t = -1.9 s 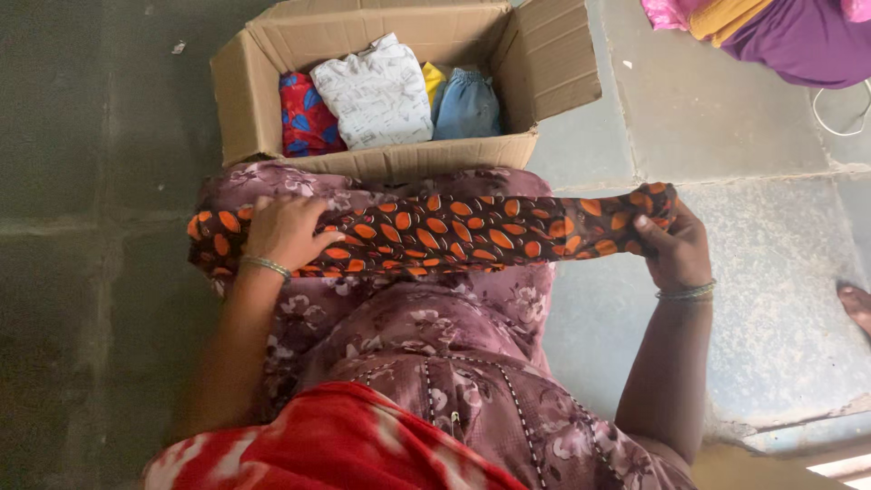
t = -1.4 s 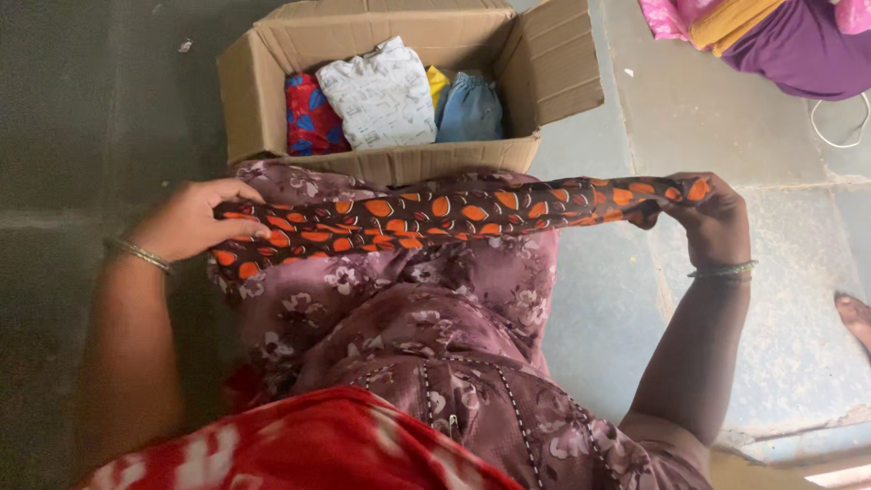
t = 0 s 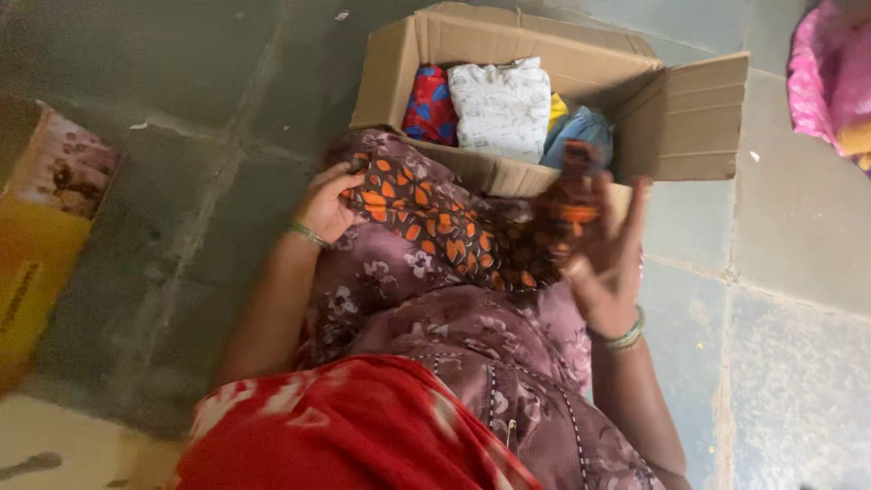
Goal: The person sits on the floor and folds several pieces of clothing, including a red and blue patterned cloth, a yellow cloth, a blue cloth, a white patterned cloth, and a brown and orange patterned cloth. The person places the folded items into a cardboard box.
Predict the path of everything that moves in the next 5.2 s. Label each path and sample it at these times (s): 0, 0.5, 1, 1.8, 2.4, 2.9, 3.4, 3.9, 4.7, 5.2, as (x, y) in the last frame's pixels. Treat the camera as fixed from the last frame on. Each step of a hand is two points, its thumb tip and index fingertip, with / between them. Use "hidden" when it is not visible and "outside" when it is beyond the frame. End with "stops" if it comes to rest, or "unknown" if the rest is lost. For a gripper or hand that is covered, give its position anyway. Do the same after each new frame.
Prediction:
brown and orange patterned cloth: (463, 234) (430, 230) (468, 141) (465, 117) (481, 90) stops
brown cardboard box: (517, 109) (517, 109) (517, 109) (517, 109) (532, 103) (524, 86) (534, 90) (540, 76) (528, 70) (524, 89)
left hand: (358, 175)/(368, 162) (394, 208)/(366, 167) (474, 90)/(487, 65) (427, 73)/(419, 57) (390, 108)/(362, 116) (353, 71)/(347, 78) (425, 86)/(408, 70) (389, 133)/(411, 82) (404, 93)/(385, 79) (395, 115)/(388, 119)
right hand: (597, 256)/(641, 195) (562, 248)/(601, 218) (562, 238)/(581, 220) (568, 236)/(581, 221) (600, 198)/(663, 194) (590, 168)/(651, 167) (639, 167)/(671, 174) (673, 166)/(703, 159) (639, 134)/(658, 124) (649, 157)/(656, 162)

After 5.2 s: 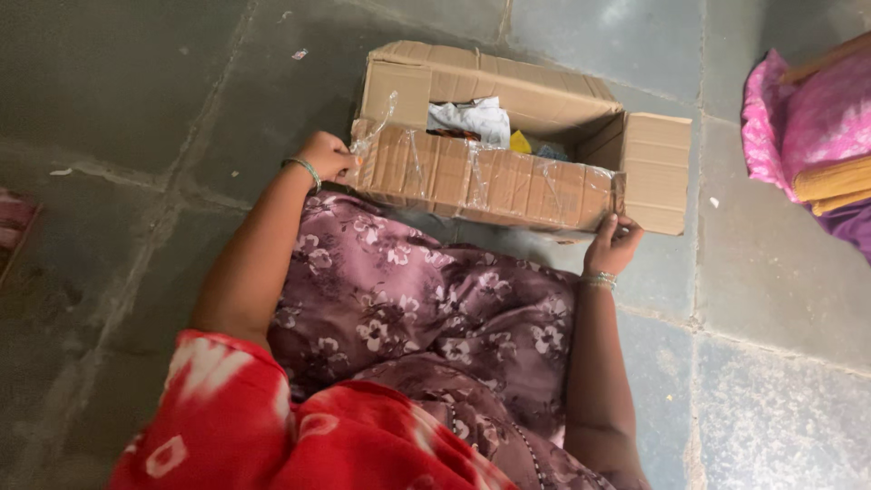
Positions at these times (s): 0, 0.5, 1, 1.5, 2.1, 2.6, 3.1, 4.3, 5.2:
brown cardboard box: (493, 143) (486, 158) (486, 158) (481, 157) (480, 166) (483, 168) (485, 164) stops
left hand: (360, 161)/(353, 164) (354, 168)/(341, 134) (374, 69)/(355, 62) (344, 40)/(364, 54) (386, 141)/(360, 64) (389, 141)/(361, 72) (389, 138)/(360, 69) (391, 136)/(361, 66) (375, 78)/(346, 70)
right hand: (614, 217)/(621, 222) (592, 229)/(623, 220) (548, 225)/(571, 205) (559, 223)/(571, 209) (544, 222)/(578, 193) (571, 477)/(579, 409) (570, 488)/(568, 413) outside/(574, 401) (504, 268)/(532, 210)

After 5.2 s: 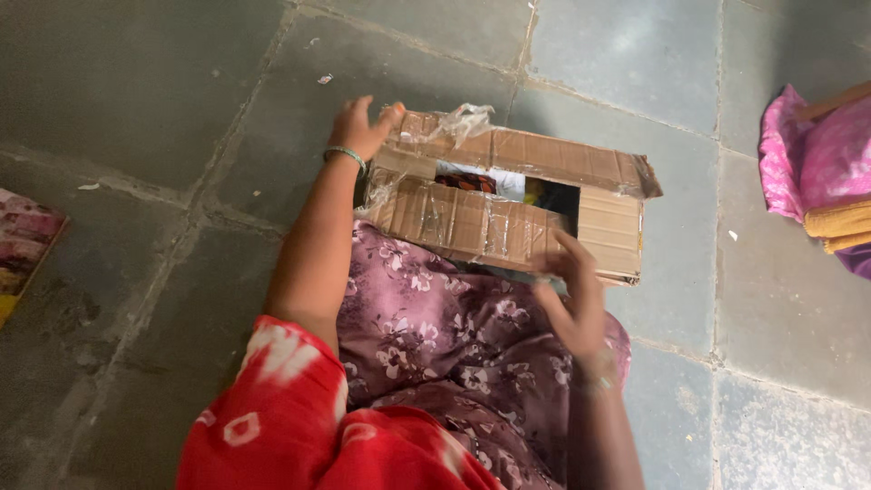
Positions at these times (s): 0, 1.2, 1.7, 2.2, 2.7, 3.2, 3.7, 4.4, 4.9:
brown cardboard box: (504, 193) (512, 184) (505, 182) (511, 184) (513, 198) (513, 182) (513, 181) (512, 178) (509, 170)
left hand: (398, 111)/(368, 101) (411, 144)/(397, 113) (442, 226)/(442, 163) (453, 233)/(452, 193) (437, 307)/(451, 232) (432, 260)/(462, 195) (441, 224)/(464, 189) (448, 241)/(466, 185) (424, 168)/(373, 112)
right hand: (528, 313)/(558, 256) (604, 255)/(647, 244) (538, 275)/(563, 233) (685, 277)/(668, 258) (690, 314)/(646, 272) (579, 285)/(610, 261) (516, 249)/(547, 215) (516, 252)/(548, 213) (524, 254)/(537, 228)

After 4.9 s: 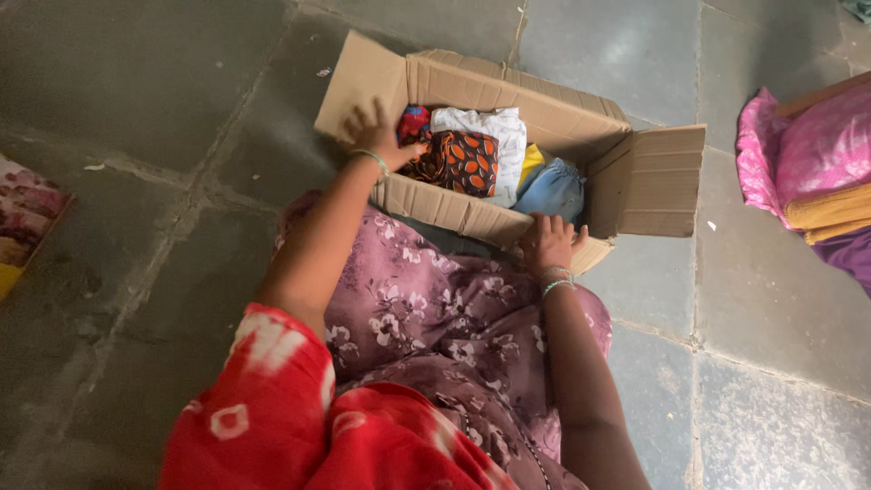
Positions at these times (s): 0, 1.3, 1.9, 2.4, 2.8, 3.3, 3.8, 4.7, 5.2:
brown and orange patterned cloth: (453, 162) (436, 176) (451, 150) (395, 106) (211, 74) (325, 171) stops
white patterned cloth: (495, 136) (495, 136) (495, 136) (495, 136) (495, 136) (495, 136) (498, 169) (228, 70) (268, 181)
left hand: (424, 156)/(375, 102) (396, 173)/(363, 169) (439, 180)/(443, 119) (376, 118)/(365, 74) (178, 64)/(164, 36) (341, 127)/(323, 93) (482, 178)/(462, 179) (185, 65)/(187, 68) (322, 135)/(294, 116)
right hand: (520, 241)/(533, 216) (465, 197)/(468, 195) (472, 179)/(469, 164) (496, 235)/(516, 223) (492, 240)/(512, 232) (495, 246)/(509, 228) (496, 247)/(509, 231) (490, 249)/(513, 238) (490, 248)/(514, 239)

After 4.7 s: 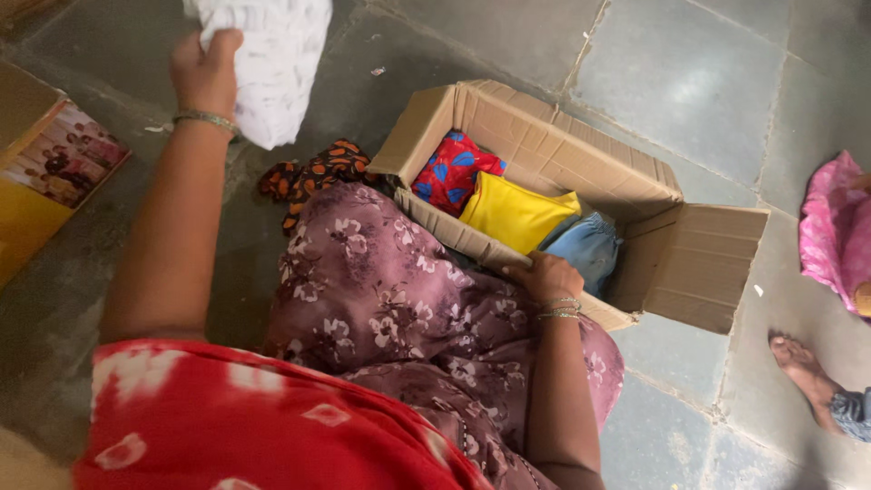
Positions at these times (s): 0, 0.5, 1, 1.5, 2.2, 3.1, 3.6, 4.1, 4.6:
white patterned cloth: (269, 57) (283, 219) stops
yellow cloth: (514, 212) (514, 212) (526, 209) (528, 171) (314, 134) (294, 165) stops
red and blue patterned cloth: (452, 170) (452, 170) (452, 170) (452, 170) (452, 170) (468, 163) (470, 161) (418, 105) (241, 111)
left hand: (239, 42)/(241, 46) (361, 126)/(338, 104) (495, 206)/(489, 199) (497, 142)/(500, 138) (283, 115)/(260, 97) (457, 219)/(472, 194) (468, 180)/(470, 180) (364, 99)/(360, 91) (249, 140)/(245, 138)

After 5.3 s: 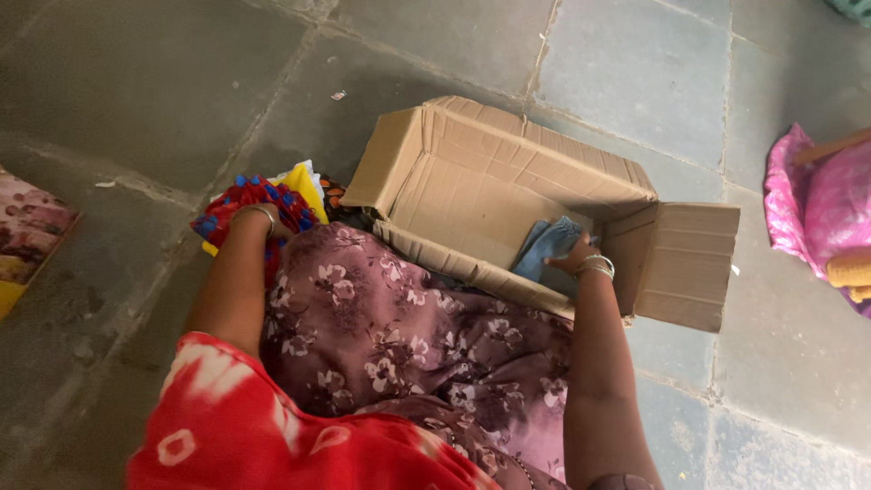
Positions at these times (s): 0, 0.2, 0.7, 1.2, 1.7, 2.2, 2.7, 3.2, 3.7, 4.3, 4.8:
red and blue patterned cloth: (252, 207) (247, 210) (257, 215) (253, 209) (250, 230) stops
blue denim shorts: (550, 248) (547, 251) (549, 258) (605, 225) (690, 314) (512, 377) (506, 372) (509, 369) (535, 391) (540, 377) (503, 363)
left hand: (293, 244)/(270, 223) (289, 237)/(273, 223) (298, 229)/(279, 221) (304, 213)/(285, 219) (388, 255)/(405, 265) (445, 315)/(452, 319) (428, 324)/(443, 310) (451, 320)/(458, 302) (481, 319)/(492, 326) (473, 319)/(483, 319) (472, 322)/(478, 328)
right hand: (545, 266)/(592, 229) (549, 264)/(593, 229) (555, 263)/(597, 245) (627, 236)/(637, 225) (687, 341)/(763, 345) (528, 386)/(552, 355) (488, 423)/(510, 373) (524, 418)/(521, 379) (604, 459)/(609, 421) (630, 402)/(619, 390) (452, 388)/(453, 351)

